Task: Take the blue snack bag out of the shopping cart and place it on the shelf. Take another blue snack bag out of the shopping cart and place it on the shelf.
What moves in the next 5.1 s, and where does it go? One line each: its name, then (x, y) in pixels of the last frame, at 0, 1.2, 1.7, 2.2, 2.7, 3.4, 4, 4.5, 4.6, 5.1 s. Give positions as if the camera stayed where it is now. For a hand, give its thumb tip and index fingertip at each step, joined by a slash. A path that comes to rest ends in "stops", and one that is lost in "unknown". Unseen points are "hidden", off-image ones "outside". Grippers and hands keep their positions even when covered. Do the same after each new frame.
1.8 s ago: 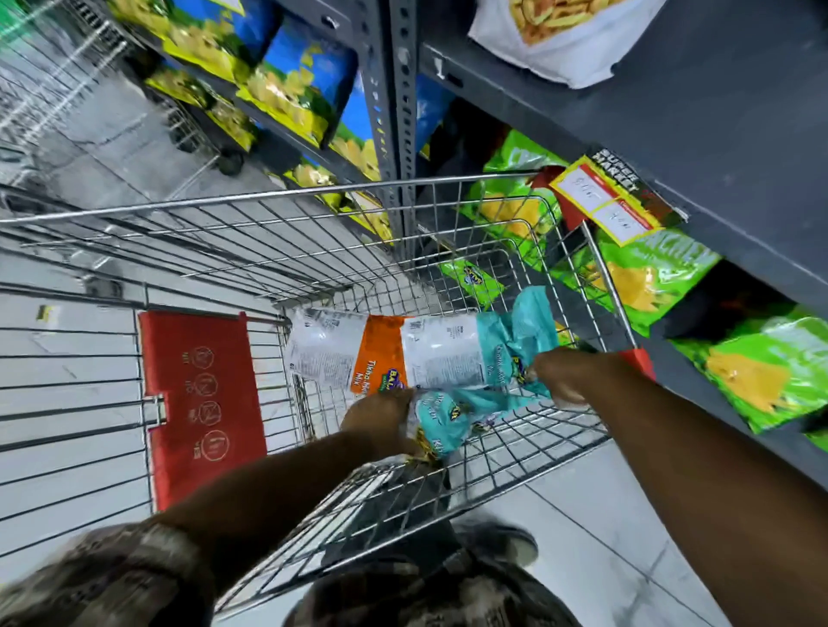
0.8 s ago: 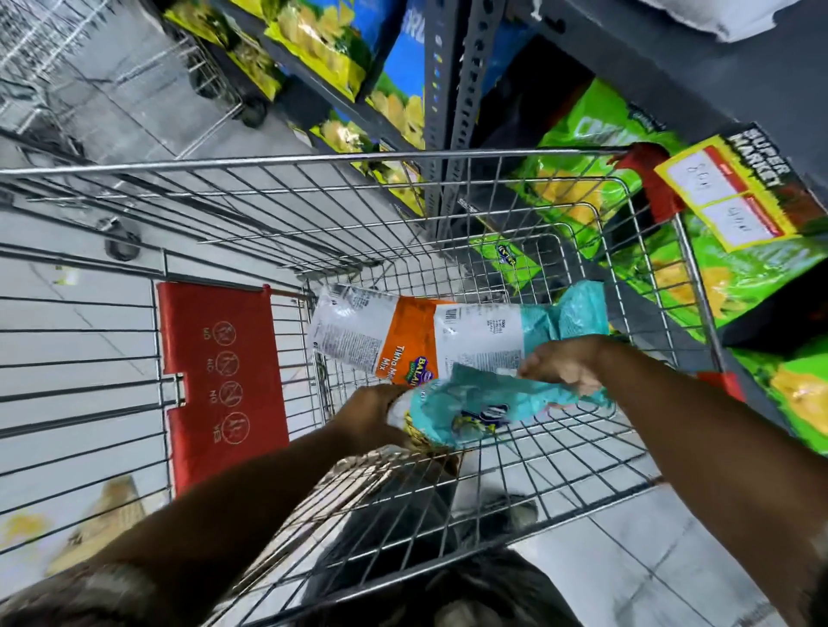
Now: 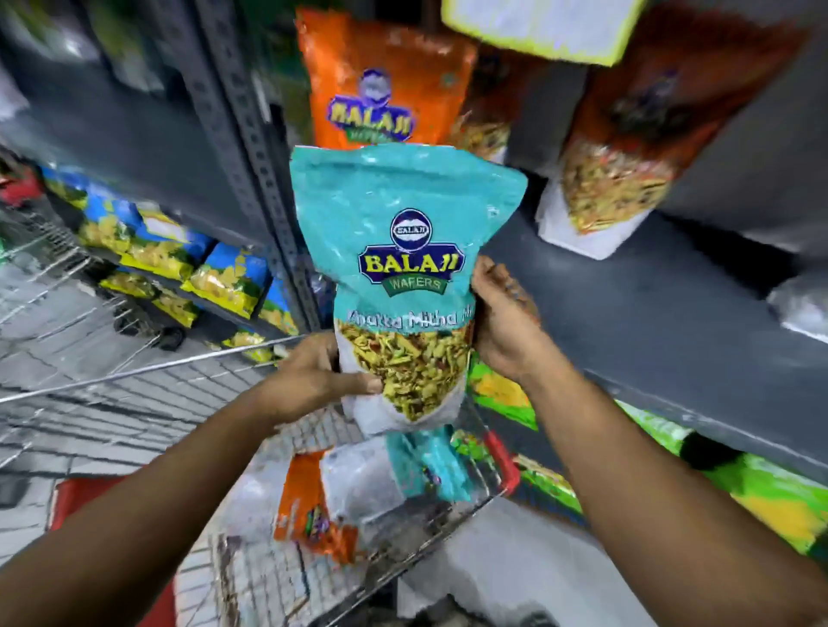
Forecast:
teal-blue Balaji snack bag: (404, 284) outside outside stops
teal-blue Balaji snack bag: (395, 473) (395, 473) (395, 473) (395, 473) (393, 465) (376, 448) (531, 347) outside outside outside
left hand: (385, 387)/(376, 381) outside outside (318, 413)/(310, 418) (351, 424)/(344, 423) (330, 465)/(330, 470) (473, 389)/(462, 410) (821, 368)/(787, 390) outside/(826, 396) outside
right hand: (462, 272)/(449, 266) outside outside (565, 443)/(553, 431) (401, 468)/(400, 476) (400, 450)/(401, 448) (592, 354)/(585, 375) outside outside outside

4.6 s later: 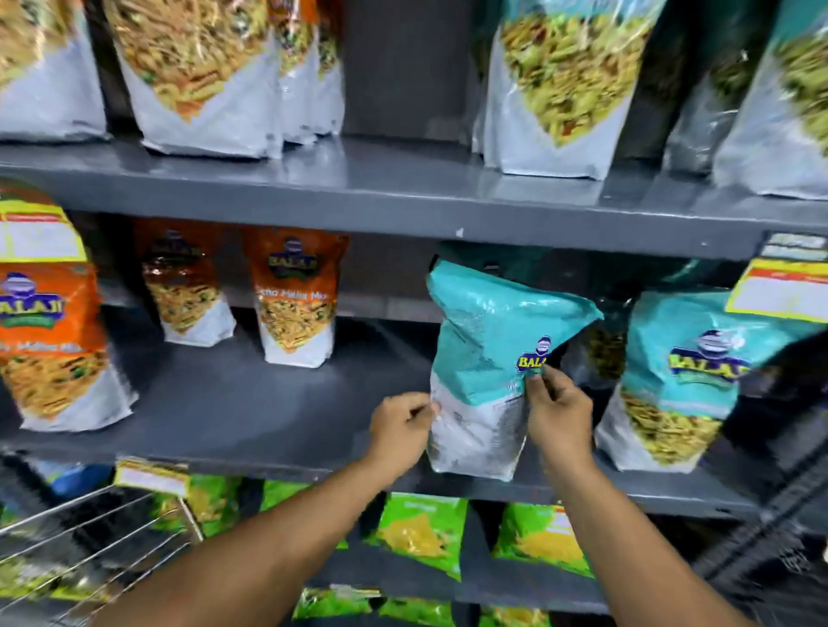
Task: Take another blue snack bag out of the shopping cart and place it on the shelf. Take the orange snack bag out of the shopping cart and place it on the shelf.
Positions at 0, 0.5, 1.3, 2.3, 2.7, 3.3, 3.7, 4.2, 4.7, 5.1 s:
teal-blue Balaji snack bag: (492, 370) (524, 358) (521, 378) (518, 363) (452, 381) stops
left hand: (433, 406)/(428, 427) (472, 393)/(482, 401) (467, 409)/(480, 414) (475, 452)/(458, 394) (170, 517)/(178, 502) outside outside outside outside outside
right hand: (530, 375)/(523, 362) (560, 360)/(552, 352) (561, 407)/(535, 395) (566, 388)/(536, 387) (351, 503)/(346, 503) outside outside outside outside (17, 593)/outside

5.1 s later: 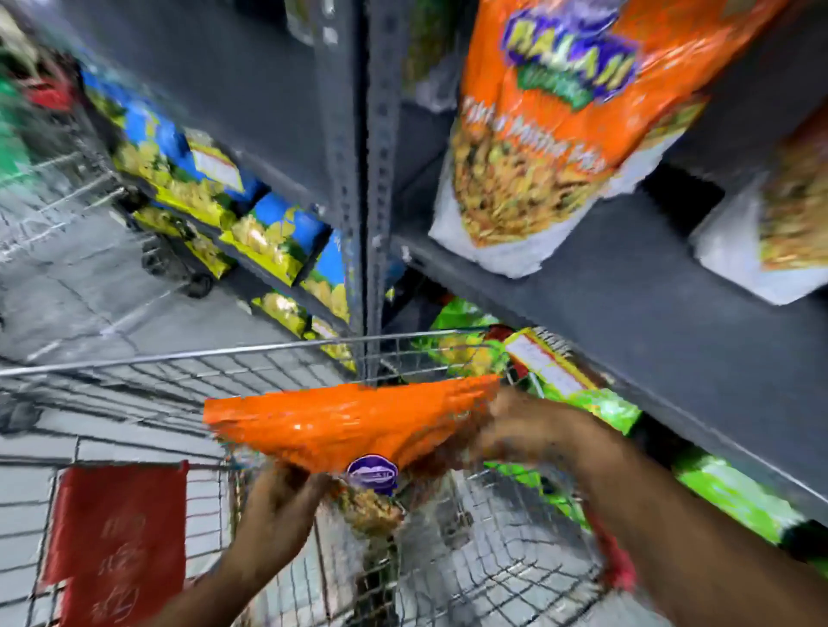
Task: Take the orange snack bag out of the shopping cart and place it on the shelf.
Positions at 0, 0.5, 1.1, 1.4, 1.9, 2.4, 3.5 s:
orange Balaji snack bag: (360, 452) (804, 280) (803, 261) outside (812, 286) (742, 285) (742, 285)
left hand: (334, 465)/(339, 473) (770, 241)/(799, 237) (730, 380)/(733, 272) (767, 402)/(759, 305) (779, 416)/(761, 320) outside outside
right hand: (457, 452)/(432, 442) outside outside outside outside outside unknown

